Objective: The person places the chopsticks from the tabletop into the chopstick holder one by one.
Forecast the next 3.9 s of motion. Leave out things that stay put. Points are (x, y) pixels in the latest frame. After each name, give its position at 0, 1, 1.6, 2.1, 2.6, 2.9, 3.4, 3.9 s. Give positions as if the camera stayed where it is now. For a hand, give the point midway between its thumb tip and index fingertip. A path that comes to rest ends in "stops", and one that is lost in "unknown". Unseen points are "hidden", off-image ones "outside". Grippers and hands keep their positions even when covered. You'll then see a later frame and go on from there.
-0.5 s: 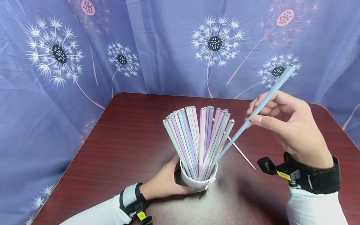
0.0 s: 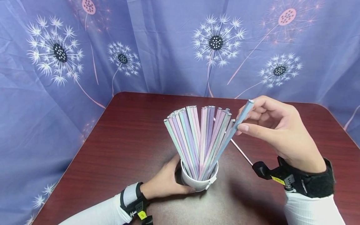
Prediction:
blue chopstick: (228, 139) (223, 153) stops
pink chopstick: (235, 144) (235, 144) (235, 144) (236, 144) (237, 145) (241, 138) (253, 122) (266, 115)
right hand: (245, 123) (253, 103) (228, 124) unknown

